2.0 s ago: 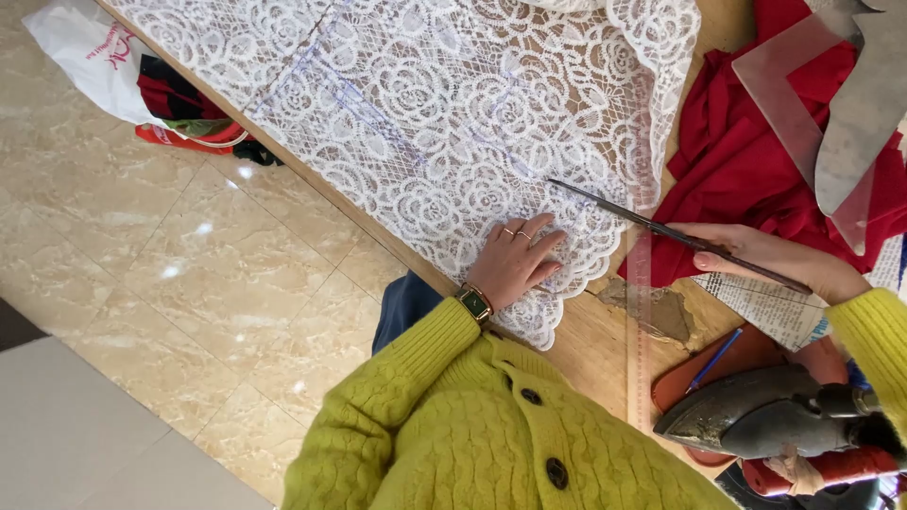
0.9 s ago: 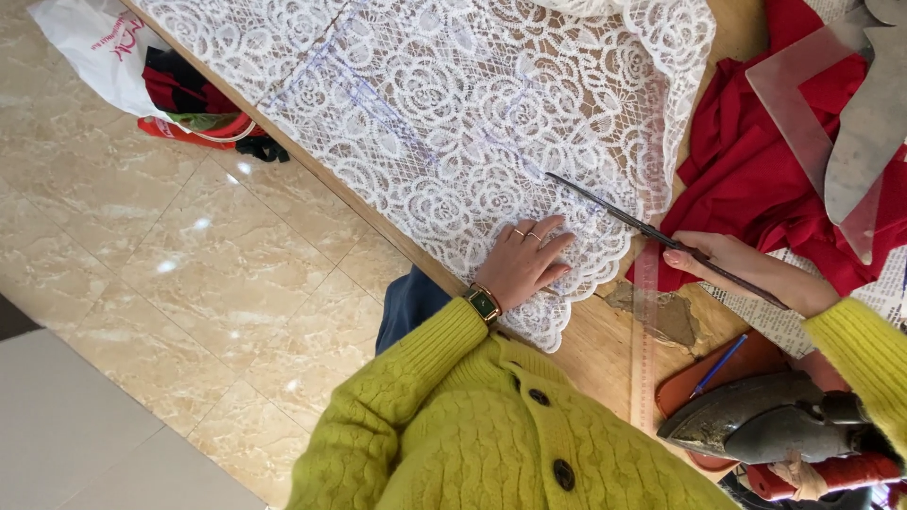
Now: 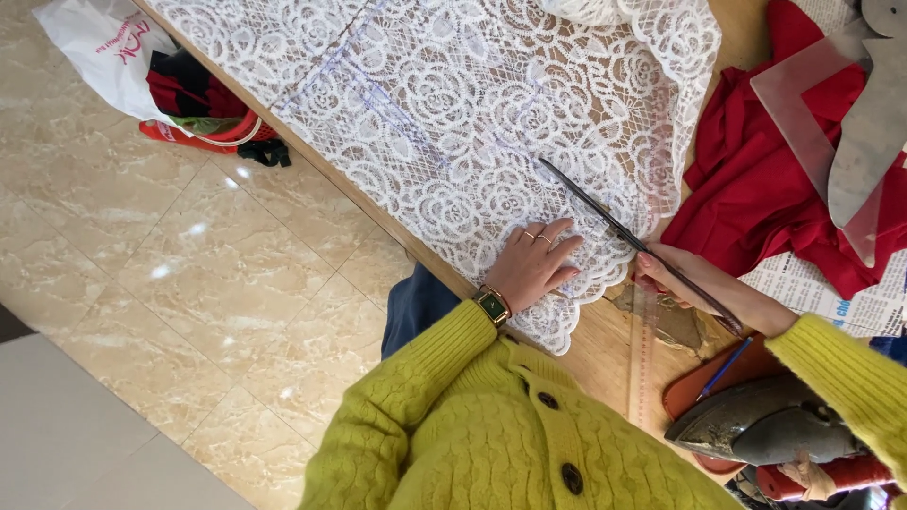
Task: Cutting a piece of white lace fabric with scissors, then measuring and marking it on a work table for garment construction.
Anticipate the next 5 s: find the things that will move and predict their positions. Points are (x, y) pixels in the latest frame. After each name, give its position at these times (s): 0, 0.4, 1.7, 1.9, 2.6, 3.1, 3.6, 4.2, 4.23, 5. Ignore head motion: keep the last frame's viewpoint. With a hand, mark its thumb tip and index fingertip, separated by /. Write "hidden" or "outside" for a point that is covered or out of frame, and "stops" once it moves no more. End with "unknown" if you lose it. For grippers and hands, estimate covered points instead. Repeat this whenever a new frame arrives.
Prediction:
large dark tailor's scissors: (632, 239) (624, 244) (583, 252) (571, 252) (533, 224) (521, 217) (504, 199) (495, 185) stops
left hand: (578, 271)/(576, 239) (574, 268)/(579, 239) (517, 154)/(534, 115) (517, 160)/(532, 101) (516, 160)/(530, 97) (512, 120)/(535, 89) (508, 115)/(533, 76) stops
right hand: (637, 258)/(643, 281) (628, 252)/(631, 277) (585, 263)/(588, 288) (575, 260)/(575, 285) (529, 224)/(519, 260) (504, 222)/(500, 254) (494, 207)/(479, 238) (484, 191)/(464, 218) (484, 192)/(463, 219) (489, 183)/(464, 213)

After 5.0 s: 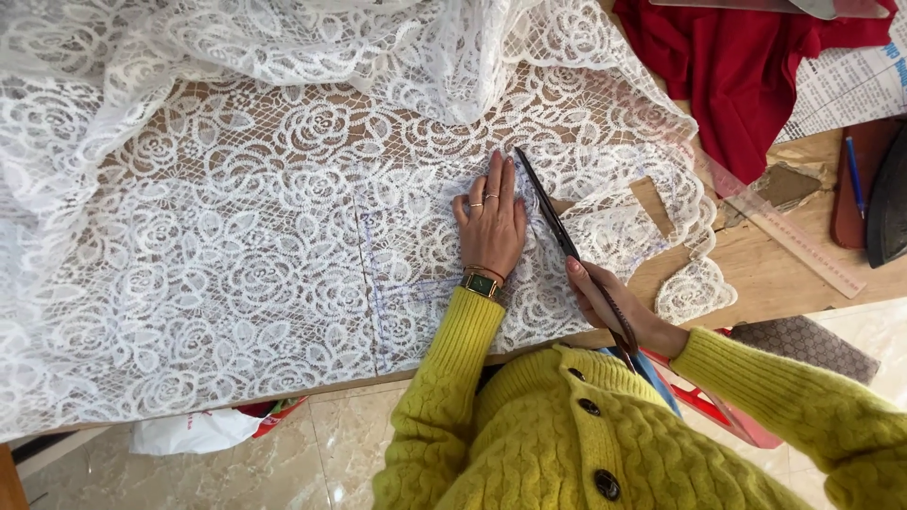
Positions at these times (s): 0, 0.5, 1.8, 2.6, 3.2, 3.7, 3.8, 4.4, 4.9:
large dark tailor's scissors: (571, 252) (619, 229) (610, 125) (583, 127) (552, 134) (515, 147) (507, 152) (501, 154) (466, 169)
left hand: (517, 197)/(508, 158) (527, 197)/(508, 165) (550, 195)/(512, 162) (571, 220)/(525, 187) stops
right hand: (569, 260)/(573, 294) (650, 256)/(613, 257) (634, 138)/(632, 150) (612, 133)/(581, 146) (572, 144)/(596, 141) (535, 160)/(548, 164) (531, 163)/(542, 169) (523, 166)/(539, 168) (479, 181)/(476, 184)

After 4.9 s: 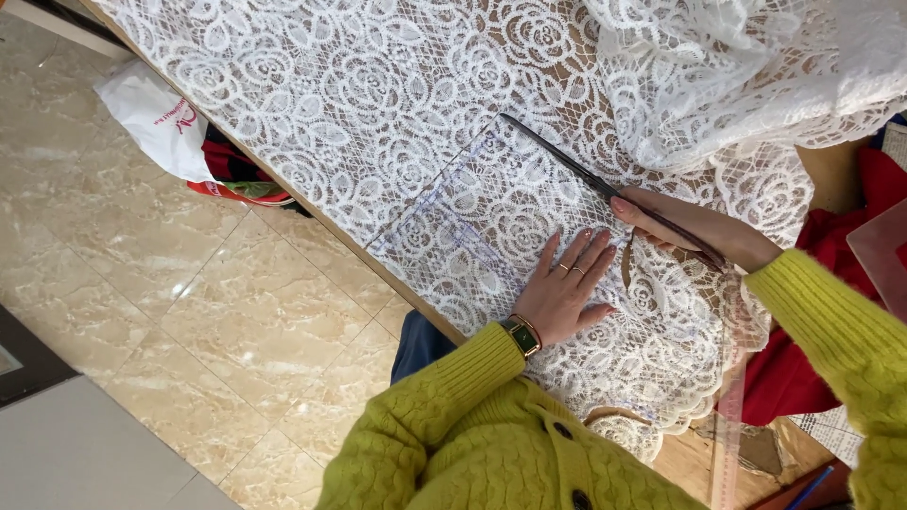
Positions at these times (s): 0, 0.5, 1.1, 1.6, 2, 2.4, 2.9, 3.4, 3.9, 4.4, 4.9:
large dark tailor's scissors: (607, 190) (602, 192) (611, 200) (666, 343) (661, 360) (640, 366) (635, 341) (626, 323) (620, 311) (617, 319) (613, 317)
white lace bodice panel: (541, 276) (541, 276) (541, 276) (522, 307) (492, 304) (485, 314) (497, 342) stops
left hand: (617, 311)/(615, 247) (611, 307)/(614, 249) (612, 307)/(612, 250) (617, 327)/(606, 267) (561, 312)/(576, 259) (572, 301)/(566, 251) (551, 281)/(569, 259) stops
right hand: (612, 209)/(592, 208) (600, 199)/(619, 230) (611, 208)/(613, 250) (669, 372)/(648, 378) (666, 396)/(644, 389) (648, 401)/(623, 363) (648, 357)/(613, 352) (636, 338)/(609, 336) (621, 316)/(610, 326) (621, 329)/(607, 345) (610, 313)/(610, 337)

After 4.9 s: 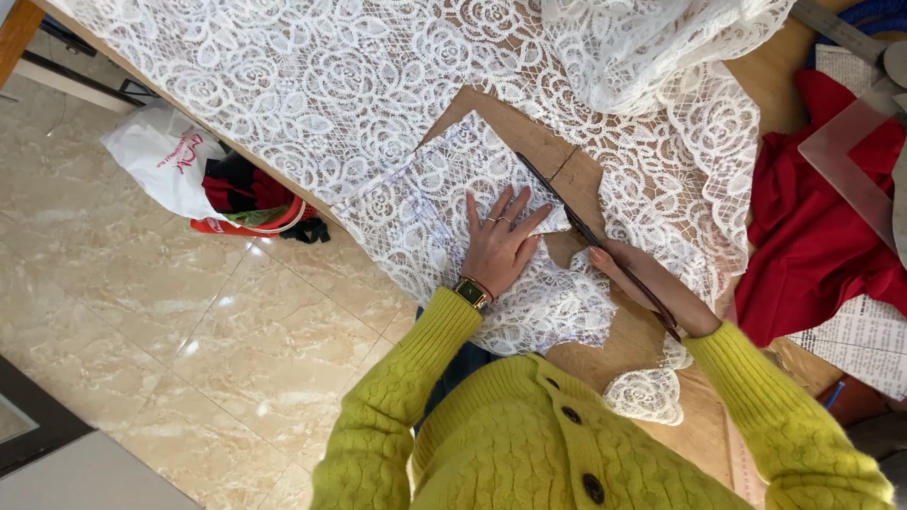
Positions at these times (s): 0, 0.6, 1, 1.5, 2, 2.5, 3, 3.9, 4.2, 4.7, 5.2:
large dark tailor's scissors: (591, 239) (635, 275) (643, 326) (629, 354) (585, 410) (639, 364) (764, 281) (754, 268) stops
white lace bodice panel: (472, 245) (472, 245) (472, 245) (472, 245) (493, 241) (526, 266) (546, 266) (547, 272) (540, 268) (546, 264) (540, 280)
left hand: (537, 233)/(549, 207) (553, 240)/(548, 200) (558, 223)/(542, 177) (468, 251)/(476, 207) (469, 235)/(478, 188) (495, 281)/(504, 231) (419, 235)/(408, 194) (449, 286)/(447, 287) (440, 276)/(445, 272) (422, 281)/(427, 237) (390, 243)/(397, 240)
right hand: (585, 231)/(593, 263) (630, 298)/(625, 303) (625, 347)/(623, 343) (589, 369)/(607, 370) (548, 404)/(571, 419) (595, 372)/(634, 382) (727, 313)/(770, 311) (730, 320)/(780, 305) (665, 316)/(706, 301) (517, 333)/(558, 299) (545, 364)/(548, 341)

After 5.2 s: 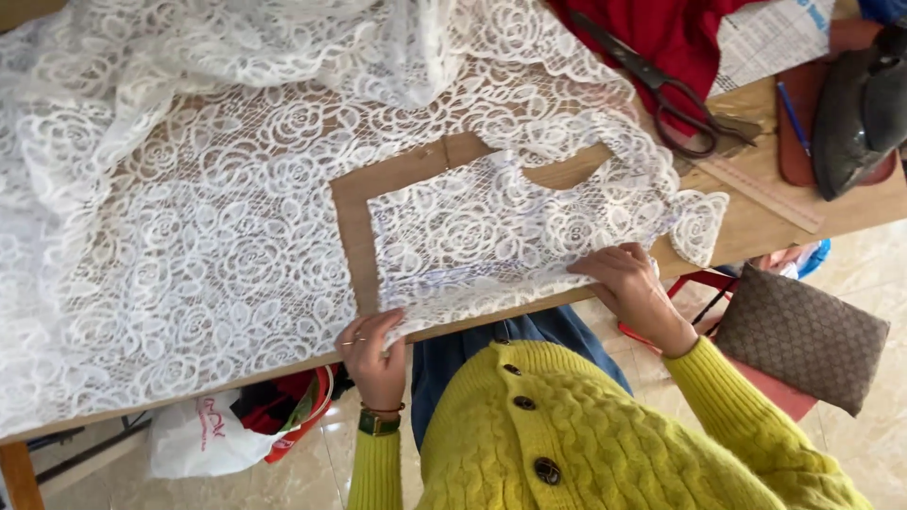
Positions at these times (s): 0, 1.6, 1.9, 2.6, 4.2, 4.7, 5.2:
large white lace fabric: (241, 163) (241, 163) (241, 163) (209, 194) (288, 152) (240, 148) (173, 144)
white lace bodice panel: (517, 238) outside outside stops
left hand: (399, 325)/(401, 318) (536, 106)/(530, 83) (427, 278)/(419, 268) (302, 431)/(284, 426) outside unknown
right hand: (584, 285)/(569, 269) outside (673, 37)/outside (274, 353)/(243, 326) unknown

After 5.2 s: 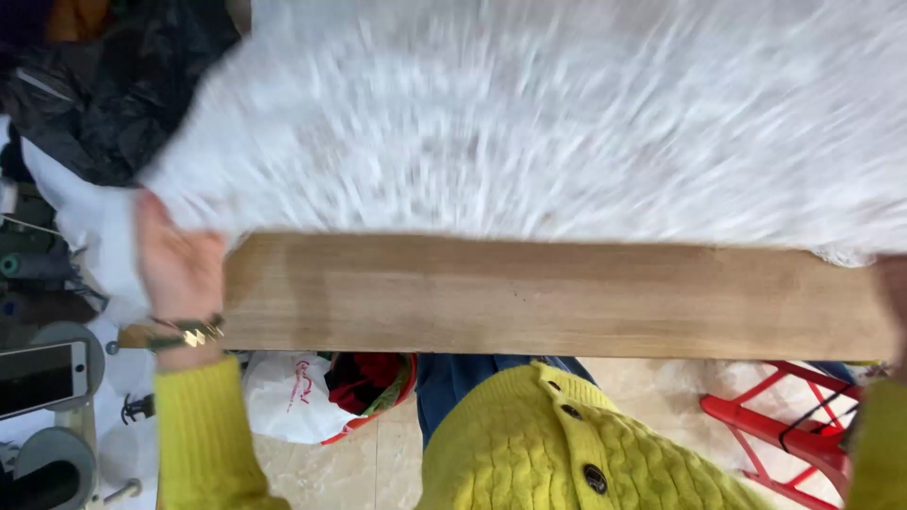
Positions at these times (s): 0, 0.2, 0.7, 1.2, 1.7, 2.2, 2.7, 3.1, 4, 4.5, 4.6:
large white lace fabric: (553, 120) (556, 161) (548, 175) (544, 173) (556, 176) (553, 179) (552, 174) (543, 164) (565, 166) (521, 165) (521, 165)
left hand: (141, 190)/(159, 167) (262, 278)/(266, 291) (295, 275)/(283, 272) (292, 269)/(291, 277) (280, 287)/(282, 296) (288, 318)/(286, 328) (398, 252)/(372, 220) (418, 242)/(390, 214) (416, 243)/(388, 215) (322, 237)/(292, 220) (314, 230)/(284, 215)
right hand: outside/(875, 194) (807, 274)/(786, 269) (791, 284)/(800, 278) (764, 282)/(785, 279) (824, 291)/(826, 301) (810, 315)/(818, 320) (850, 180)/(837, 164) (768, 151)/(778, 135) unknown

